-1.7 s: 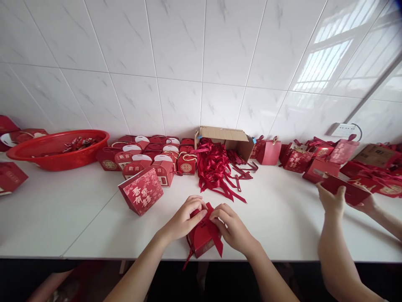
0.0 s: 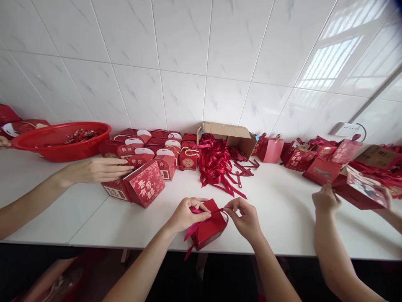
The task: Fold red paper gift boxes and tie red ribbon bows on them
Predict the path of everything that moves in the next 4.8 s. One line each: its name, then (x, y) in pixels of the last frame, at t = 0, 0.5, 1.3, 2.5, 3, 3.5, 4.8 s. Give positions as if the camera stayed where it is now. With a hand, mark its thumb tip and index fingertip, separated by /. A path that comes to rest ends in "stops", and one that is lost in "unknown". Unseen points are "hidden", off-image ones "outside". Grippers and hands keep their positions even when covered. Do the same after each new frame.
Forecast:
red gift box with ribbon bow and gold emblem: (208, 226) (207, 226) (209, 225) (239, 220) (291, 247) (342, 275) (286, 164)
left hand: (211, 215)/(202, 220) (204, 211)/(201, 209) (208, 216)/(208, 217) (217, 230)/(216, 212) (241, 226)/(238, 209) (243, 228)/(238, 213) (217, 212)/(209, 193)
right hand: (226, 208)/(235, 213) (234, 216)/(236, 213) (228, 231)/(221, 235) (199, 276)/(211, 251) unknown

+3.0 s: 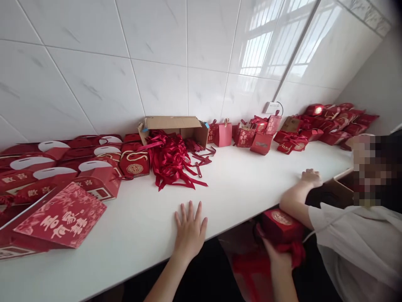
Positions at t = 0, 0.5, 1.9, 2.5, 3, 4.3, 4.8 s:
red gift box with ribbon bow and gold emblem: (244, 219) (280, 221) (233, 148) stops
red floral gift box with gold characters: (60, 218) (60, 218) (60, 218) (62, 230) (64, 238) (168, 232) (168, 230)
left hand: (203, 219)/(199, 204) (205, 221)/(200, 207) (173, 219)/(158, 203) unknown

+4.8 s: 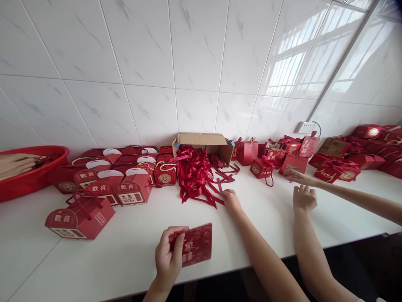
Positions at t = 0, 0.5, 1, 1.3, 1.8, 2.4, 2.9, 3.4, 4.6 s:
red floral gift box with gold characters: (193, 245) (187, 223) (187, 223) (187, 223) (187, 223) (187, 223) (187, 223) (190, 230) (191, 238)
short red ribbon strap: (220, 188) (222, 218) (218, 261) (205, 291) outside (193, 296) (193, 294) (203, 211) (193, 234)
left hand: (181, 231)/(181, 228) (204, 246)/(213, 241) (217, 258)/(221, 267) (204, 262)/(211, 267) (201, 280)/(202, 284) (193, 264)/(196, 270) (176, 240)/(170, 235) (186, 217)/(185, 211) (195, 236)/(188, 223)
right hand: (219, 192)/(219, 190) (242, 220)/(235, 223) (226, 253)/(220, 249) (219, 257)/(217, 256) (205, 281)/(205, 283) (202, 272)/(200, 265) (202, 265)/(203, 261) (199, 221)/(197, 217) (201, 227)/(207, 215)

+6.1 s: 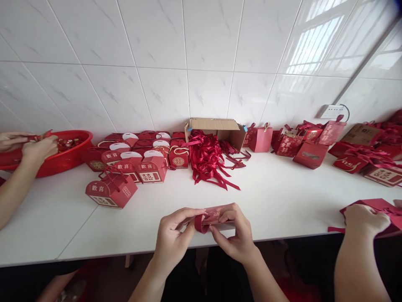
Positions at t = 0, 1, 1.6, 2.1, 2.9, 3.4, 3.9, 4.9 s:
red floral gift box with gold characters: (212, 218) (209, 218) (208, 237) (205, 235) (227, 215) (290, 151) stops
red gift box with rounded flaps and cord handle: (112, 190) (112, 190) (112, 190) (112, 190) (112, 190) (112, 190) (137, 198) (193, 215)
short red ribbon strap: (200, 223) (204, 241) (203, 234) (201, 230) (226, 205) hidden hidden hidden
left hand: (199, 219)/(206, 215) (201, 234)/(199, 205) (198, 223)/(191, 210) (197, 219)/(187, 206) (180, 219)/(161, 194) unknown
right hand: (215, 226)/(220, 224) (216, 233)/(222, 237) (210, 230)/(206, 219) (210, 225)/(210, 225) (236, 224)/(236, 205) (256, 201)/(262, 195) (257, 205)/(264, 197) (220, 202)/(217, 188)

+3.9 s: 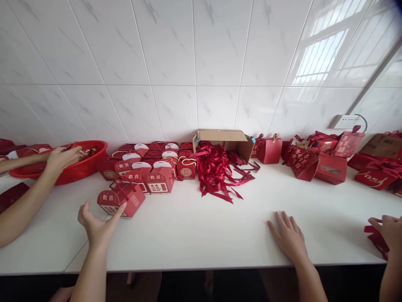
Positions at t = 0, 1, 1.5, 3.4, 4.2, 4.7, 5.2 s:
red gift box with rounded flaps and cord handle: (148, 209) (202, 231) (206, 230) (212, 225) (213, 228) stops
long red satin ribbon: hidden (228, 198) (232, 204) hidden (242, 256) (241, 248) (228, 237)
right hand: (270, 222)/(277, 213) (229, 216)/(226, 200) (231, 221)/(230, 204) unknown

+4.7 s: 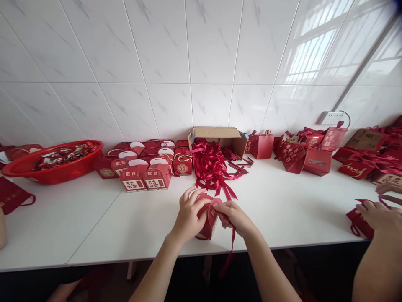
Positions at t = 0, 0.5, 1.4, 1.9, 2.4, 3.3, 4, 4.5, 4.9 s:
long red satin ribbon: (233, 233) (221, 224) (220, 224) (223, 232) (222, 232) (222, 234) (217, 211) (210, 206) (211, 211)
left hand: (204, 207)/(212, 203) (203, 195)/(207, 196) (190, 203)/(189, 199) (191, 203)/(189, 199) (192, 206)/(189, 200) (192, 209)/(192, 199) (187, 205)/(190, 207) (190, 204)/(181, 215) (190, 213)/(180, 223)
right hand: (213, 203)/(225, 220) (216, 198)/(217, 197) (221, 195)/(220, 206) (204, 202)/(205, 213) (203, 200)/(205, 211) (199, 198)/(198, 202) (222, 218)/(224, 223) (238, 208)/(236, 211) (236, 216)/(234, 222)

